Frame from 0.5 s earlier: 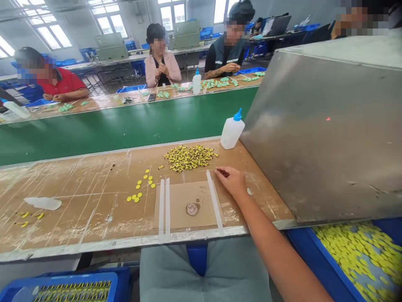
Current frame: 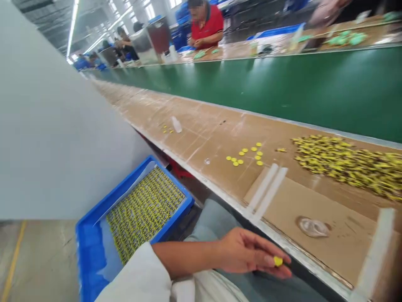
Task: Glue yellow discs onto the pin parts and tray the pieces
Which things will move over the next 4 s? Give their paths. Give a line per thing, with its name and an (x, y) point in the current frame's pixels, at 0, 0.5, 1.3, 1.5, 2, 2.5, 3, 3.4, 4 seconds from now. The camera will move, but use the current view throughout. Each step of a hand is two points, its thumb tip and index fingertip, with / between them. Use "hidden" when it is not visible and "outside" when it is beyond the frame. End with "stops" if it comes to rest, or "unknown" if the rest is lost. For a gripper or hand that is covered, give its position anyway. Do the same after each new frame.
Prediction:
yellow disc: (278, 261) (244, 204) (277, 199) (276, 200) (276, 200) (275, 200) (278, 202) (299, 224) (301, 227)
yellow and black pin part: outside (372, 225) (338, 227) (334, 224) (347, 229) (340, 228) (357, 234) (333, 239) (318, 233)
left hand: (271, 265)/(280, 259) (242, 205)/(243, 199) (278, 202)/(276, 194) (277, 202)/(275, 196) (276, 202)/(275, 196) (277, 203)/(276, 195) (278, 205)/(276, 197) (296, 224)/(300, 216) (302, 228)/(302, 219)

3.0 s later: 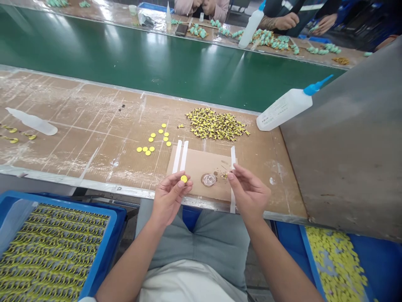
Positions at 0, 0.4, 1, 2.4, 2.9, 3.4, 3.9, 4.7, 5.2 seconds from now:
yellow disc: (184, 179) (197, 193) (198, 195) (196, 198) (196, 201) (197, 207) (202, 233) (202, 248) (196, 245)
yellow and black pin part: (225, 175) (214, 194) (206, 195) (201, 199) (199, 200) (201, 206) (205, 227) (201, 239) (197, 230)
left hand: (184, 182)/(183, 174) (195, 195)/(197, 185) (198, 197)/(198, 187) (196, 201)/(196, 191) (198, 204)/(196, 193) (201, 211)/(197, 201) (210, 247)/(188, 192) (208, 255)/(156, 198) (202, 259)/(160, 182)
right hand: (229, 175)/(233, 168) (220, 194)/(223, 190) (212, 196)/(215, 192) (207, 199)/(208, 200) (205, 199)/(206, 200) (205, 203)/(207, 203) (207, 224)/(212, 217) (201, 236)/(197, 219) (201, 245)/(202, 245)

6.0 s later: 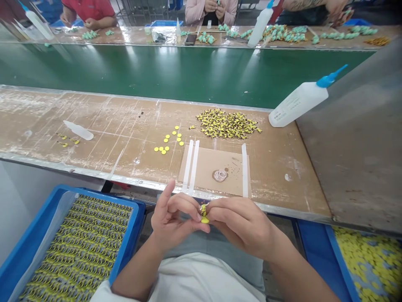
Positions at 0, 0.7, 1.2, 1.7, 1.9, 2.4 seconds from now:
yellow disc: (205, 221) (201, 219) (204, 228) (196, 219) (195, 209) (192, 206)
yellow and black pin part: (203, 210) (199, 209) (205, 218) (200, 211) (199, 205) (194, 202)
left hand: (211, 232)/(172, 182) (207, 230)/(170, 178) (207, 241)/(180, 179) (204, 228)/(166, 189) (200, 216)/(171, 193) (194, 211)/(168, 191)
right hand: (215, 217)/(211, 224) (207, 219)/(208, 218) (203, 223)/(201, 215) (199, 214)/(201, 207) (199, 206)/(202, 201) (195, 202)/(199, 199)

